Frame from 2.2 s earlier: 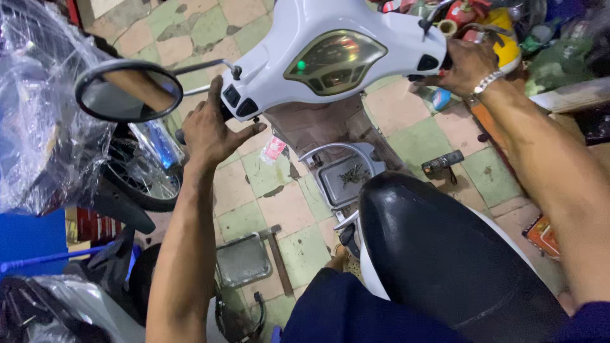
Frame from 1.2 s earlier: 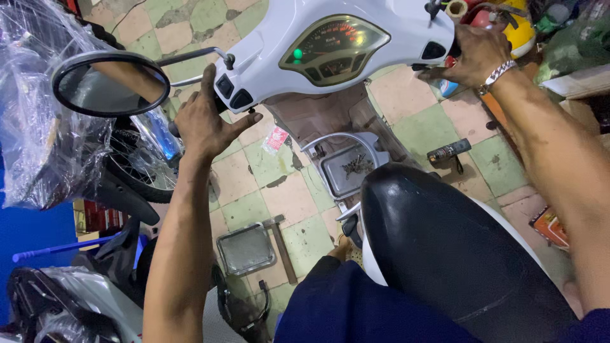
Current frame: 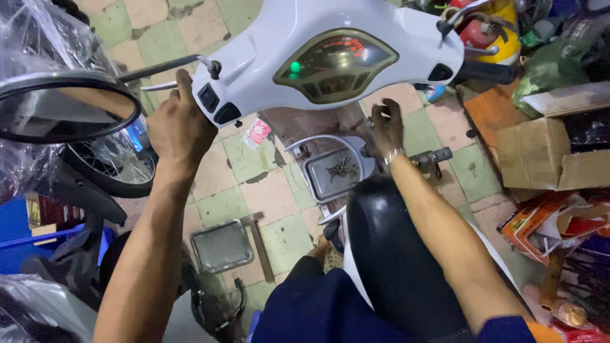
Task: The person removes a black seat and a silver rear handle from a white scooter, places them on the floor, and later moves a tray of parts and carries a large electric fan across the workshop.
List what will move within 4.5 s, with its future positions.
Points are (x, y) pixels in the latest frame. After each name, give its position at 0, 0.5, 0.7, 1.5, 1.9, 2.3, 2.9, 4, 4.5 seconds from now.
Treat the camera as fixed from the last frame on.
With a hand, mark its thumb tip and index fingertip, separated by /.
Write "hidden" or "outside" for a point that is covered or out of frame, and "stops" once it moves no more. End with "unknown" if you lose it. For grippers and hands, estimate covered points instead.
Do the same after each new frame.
empty metal tray: (222, 247) (222, 247) (222, 247) (222, 247) (222, 247) (222, 247) (222, 247) (191, 212) (153, 121)
left hand: (209, 102)/(181, 78) (210, 106)/(184, 74) (211, 103)/(183, 71) (188, 179)/(167, 175) (243, 319)/(242, 315) (227, 295)/(228, 293) (251, 274)/(255, 275) (219, 246)/(221, 245) (158, 173)/(163, 179)
right hand: (376, 109)/(386, 100) (344, 87)/(339, 81) (372, 72)/(353, 68) (314, 245)/(315, 239) (313, 268)/(313, 264) (267, 262)/(274, 258) (258, 259)/(258, 256) (238, 238)/(242, 235) (197, 150)/(208, 160)

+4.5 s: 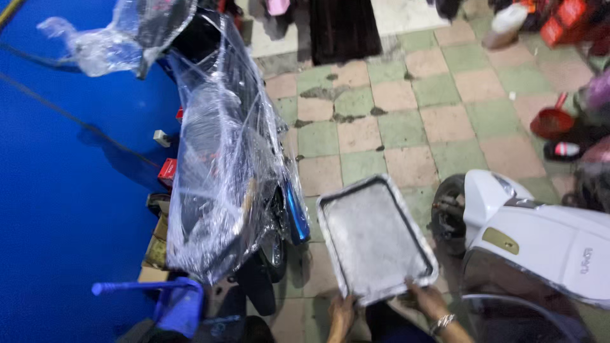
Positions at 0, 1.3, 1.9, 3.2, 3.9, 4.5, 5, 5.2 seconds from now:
empty metal tray: (376, 239) (306, 51) (259, 22) (241, 38) stops
left hand: (352, 289)/(349, 295) (309, 61)/(316, 72) (266, 32)/(271, 33) (281, 12)/(281, 16) (354, 13)/(355, 19) (396, 100)/(393, 104) (383, 170)/(380, 175) (381, 194)/(378, 198)
right hand: (408, 282)/(407, 293) (333, 66)/(330, 72) (281, 13)/(282, 18) (281, 2)/(285, 6) (350, 27)/(354, 30) (355, 102)/(354, 110) (329, 177)/(331, 183) (328, 202)/(330, 207)

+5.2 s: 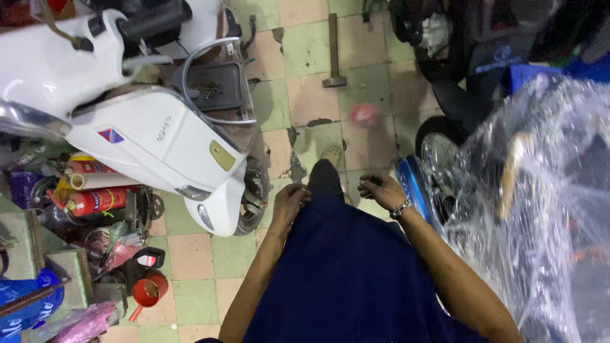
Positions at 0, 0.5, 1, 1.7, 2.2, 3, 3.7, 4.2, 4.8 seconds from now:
left hand: (303, 189)/(306, 187) (278, 73)/(282, 73) (214, 22)/(214, 21) (245, 18)/(243, 24) (291, 162)/(289, 164) outside outside outside outside
right hand: (363, 182)/(361, 180) (315, 56)/(313, 59) outside (240, 7)/(244, 19) (279, 153)/(282, 161) outside outside outside outside

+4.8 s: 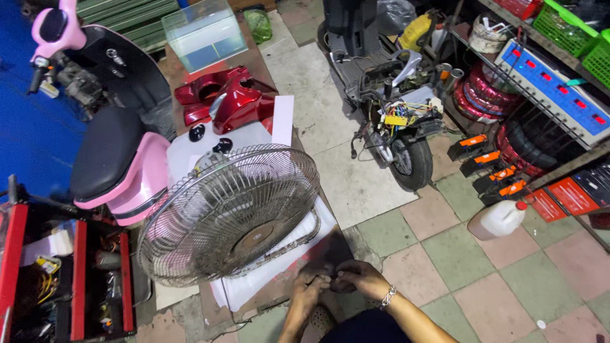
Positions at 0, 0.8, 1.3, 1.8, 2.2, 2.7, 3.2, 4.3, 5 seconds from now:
large electric fan with wire cage: (231, 215) (231, 215) (231, 215) (231, 215) (239, 212) (230, 210) (226, 190) (239, 187) (256, 198)
left hand: (320, 277)/(324, 274) (335, 261)/(339, 258) (331, 259)/(334, 258) (249, 282)/(260, 278) (158, 301)/(163, 281) (158, 296)/(153, 279) (193, 311)/(185, 298) (331, 234)/(313, 248) (343, 255)/(329, 265)
right hand: (342, 275)/(337, 271) (350, 262)/(346, 259) (344, 263)/(340, 259) (342, 223)/(336, 225) (330, 165)/(320, 166) (328, 169)/(319, 171) (287, 122)/(281, 126) (200, 161)/(203, 169) (223, 164)/(217, 173)

